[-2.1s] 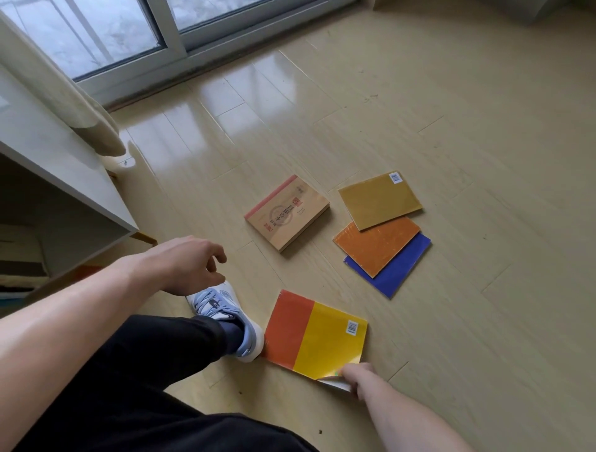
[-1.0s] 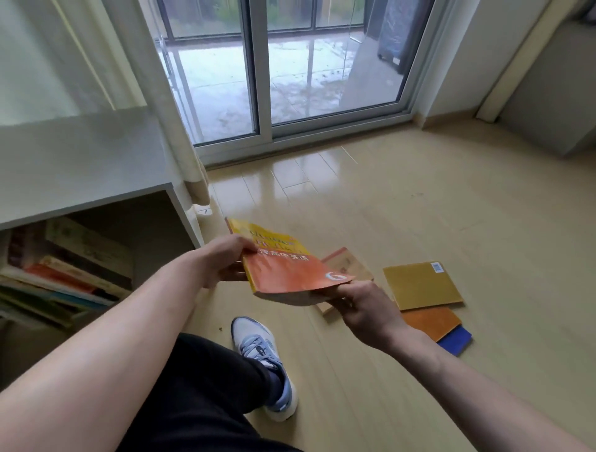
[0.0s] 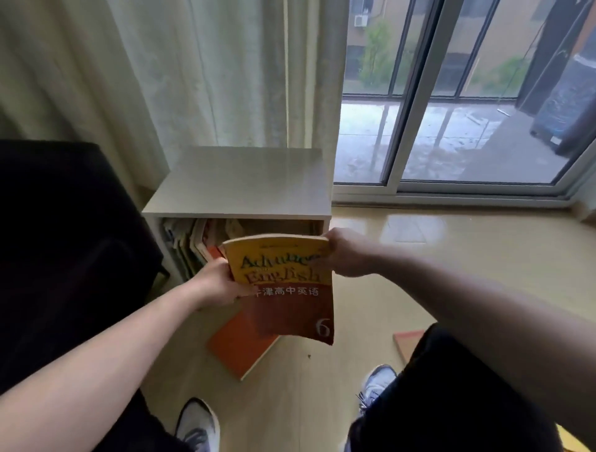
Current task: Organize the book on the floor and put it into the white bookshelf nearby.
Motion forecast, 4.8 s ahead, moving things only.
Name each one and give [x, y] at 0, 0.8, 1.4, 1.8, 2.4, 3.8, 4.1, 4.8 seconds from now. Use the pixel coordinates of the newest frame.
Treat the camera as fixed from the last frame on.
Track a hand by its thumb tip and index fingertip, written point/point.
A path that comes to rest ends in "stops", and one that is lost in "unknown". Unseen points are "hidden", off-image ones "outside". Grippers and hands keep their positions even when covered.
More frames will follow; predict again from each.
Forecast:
yellow and red English textbook: [284, 287] [293, 305] [311, 324] [304, 319] [307, 321] [331, 316] [329, 311] [322, 309]
thick orange book: [240, 343] [240, 343] [250, 328] [252, 333] [258, 342] [266, 266] [257, 251] [251, 252]
left hand: [259, 289]/[260, 277] [259, 286]/[259, 285] [234, 358]/[226, 347] [233, 351]/[214, 327] [242, 379]/[237, 371] [247, 246]/[239, 258] [242, 233]/[233, 247] [236, 241]/[226, 255]
right hand: [310, 261]/[313, 264] [304, 277]/[302, 276] [309, 296]/[303, 293] [307, 294]/[303, 292] [310, 297]/[305, 294] [332, 283]/[331, 275] [329, 279]/[328, 271] [329, 275]/[322, 269]

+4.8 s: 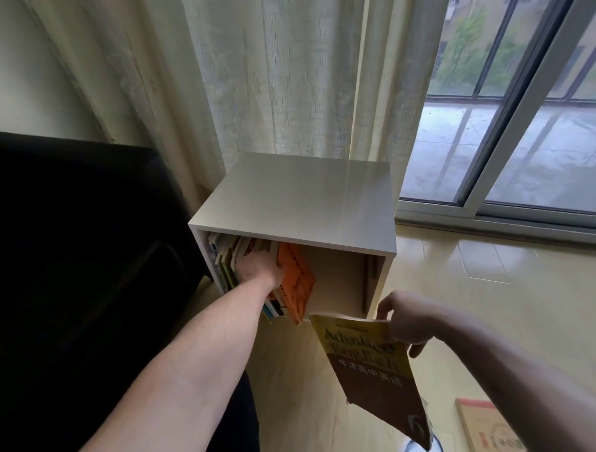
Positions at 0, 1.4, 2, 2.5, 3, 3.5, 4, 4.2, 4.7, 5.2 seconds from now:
yellow and red English textbook: [372, 373] [230, 354] [171, 358] [160, 346] [176, 338] [173, 331] [174, 326] [188, 322] [223, 296] [241, 284]
thick orange book: [294, 280] [265, 263] [266, 284] [268, 286] [277, 298] [275, 295] [284, 296] [289, 296] [293, 296] [295, 298]
bunch of upright books: [272, 300] [272, 300] [272, 300] [272, 300] [259, 288] [255, 287] [264, 286] [268, 287] [274, 287] [275, 286]
left hand: [280, 264]/[267, 279] [202, 319]/[198, 328] [155, 320]/[159, 321] [139, 312]/[145, 314] [156, 303]/[162, 305] [152, 300]/[159, 302] [155, 295]/[161, 296] [166, 291]/[171, 293] [209, 272]/[207, 275] [234, 255]/[230, 258]
right hand: [386, 330]/[377, 318] [260, 299]/[256, 296] [251, 298]/[253, 288] [237, 287]/[256, 257] [218, 264]/[268, 243] [226, 248]/[241, 264] [239, 247]/[255, 263] [250, 247]/[264, 263] [256, 251]/[272, 265] [259, 252]/[275, 265]

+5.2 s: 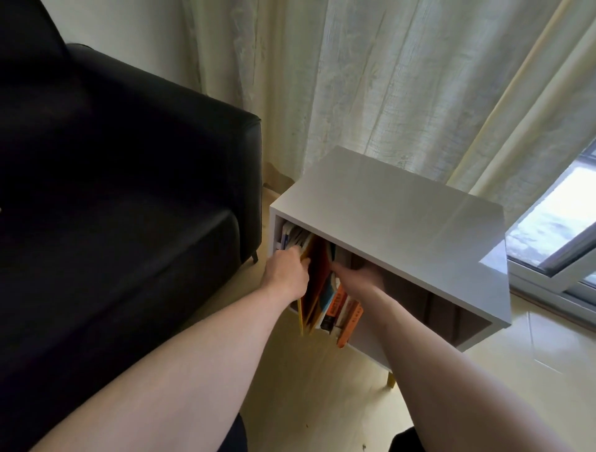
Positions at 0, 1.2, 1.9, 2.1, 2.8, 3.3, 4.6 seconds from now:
thick orange book: [351, 322] [344, 308] [345, 298] [441, 380] stops
bunch of upright books: [333, 300] [322, 293] stops
left hand: [307, 255]/[301, 256] [305, 253]/[304, 267] [304, 300]/[302, 300] [328, 311]/[330, 310] outside outside outside
right hand: [332, 259]/[343, 278] [324, 255]/[334, 278] [338, 324]/[346, 320] [358, 340]/[363, 328] outside outside outside

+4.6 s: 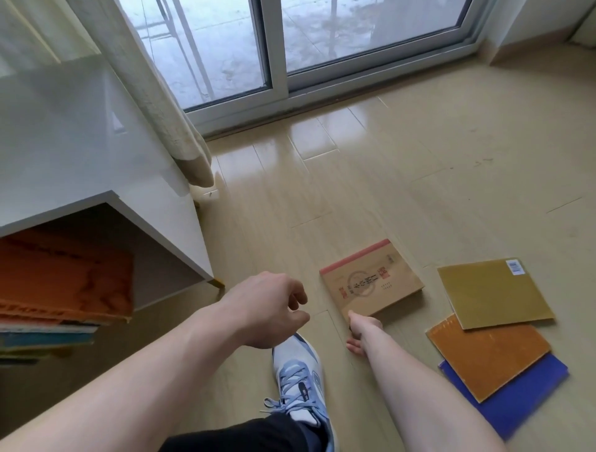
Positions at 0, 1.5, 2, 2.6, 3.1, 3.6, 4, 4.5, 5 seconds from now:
thick brown book: [371, 281] [340, 334] [318, 310] [314, 306] [318, 305] [303, 303] [295, 304] [300, 301] [290, 313]
mustard yellow notebook: [494, 293] [494, 293] [494, 293] [494, 293] [494, 293] [494, 293] [491, 297] [442, 330] [430, 337]
thin orange notebook: [487, 355] [487, 355] [487, 355] [483, 346] [438, 363] [416, 363] stops
blue notebook: [512, 396] [512, 396] [512, 396] [507, 380] [408, 396] [409, 402] stops
left hand: [309, 307]/[306, 295] [332, 313]/[311, 317] [310, 292]/[281, 305] [304, 294]/[278, 306] [310, 290]/[283, 302] [297, 286]/[276, 298] [290, 286]/[267, 299] [294, 284]/[273, 298] [287, 291]/[265, 305]
right hand: [347, 313]/[352, 327] [437, 341]/[424, 355] [473, 387]/[499, 431] [448, 372]/[466, 407] [397, 405]/[410, 428] [425, 338]/[440, 322] [435, 340]/[447, 335] [411, 392]/[421, 367] [448, 361]/[450, 326]

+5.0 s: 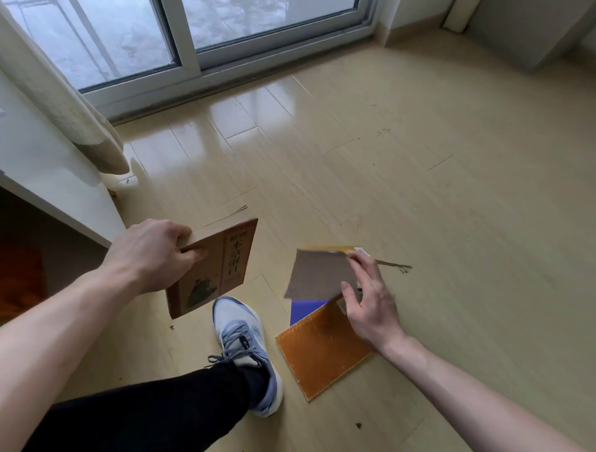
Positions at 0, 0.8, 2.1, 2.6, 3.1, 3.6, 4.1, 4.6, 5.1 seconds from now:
thick brown book: [212, 266] [204, 270] outside outside outside outside outside outside outside
mustard yellow notebook: [335, 268] [328, 345] hidden hidden hidden hidden hidden hidden hidden
left hand: [207, 247]/[185, 259] [198, 244]/[172, 261] outside outside outside outside outside outside outside
right hand: [347, 282]/[348, 256] [292, 380]/[289, 349] outside outside outside outside outside outside outside

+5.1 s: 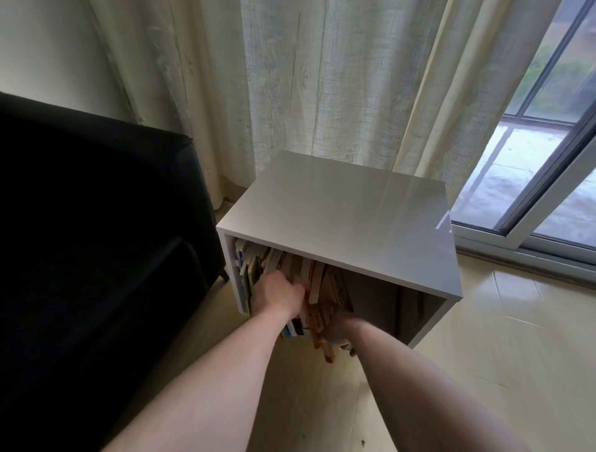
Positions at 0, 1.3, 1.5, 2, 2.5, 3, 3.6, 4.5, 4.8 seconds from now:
left hand: [293, 277]/[293, 295] [301, 279]/[295, 271] [300, 280]/[295, 269] [297, 281]/[293, 277] [315, 290]/[312, 276] [421, 370]/[418, 361] outside outside outside
right hand: [325, 335]/[329, 332] [314, 312]/[324, 284] [316, 308]/[322, 288] [322, 309]/[322, 300] [347, 349]/[343, 338] [475, 436]/[464, 396] outside outside outside

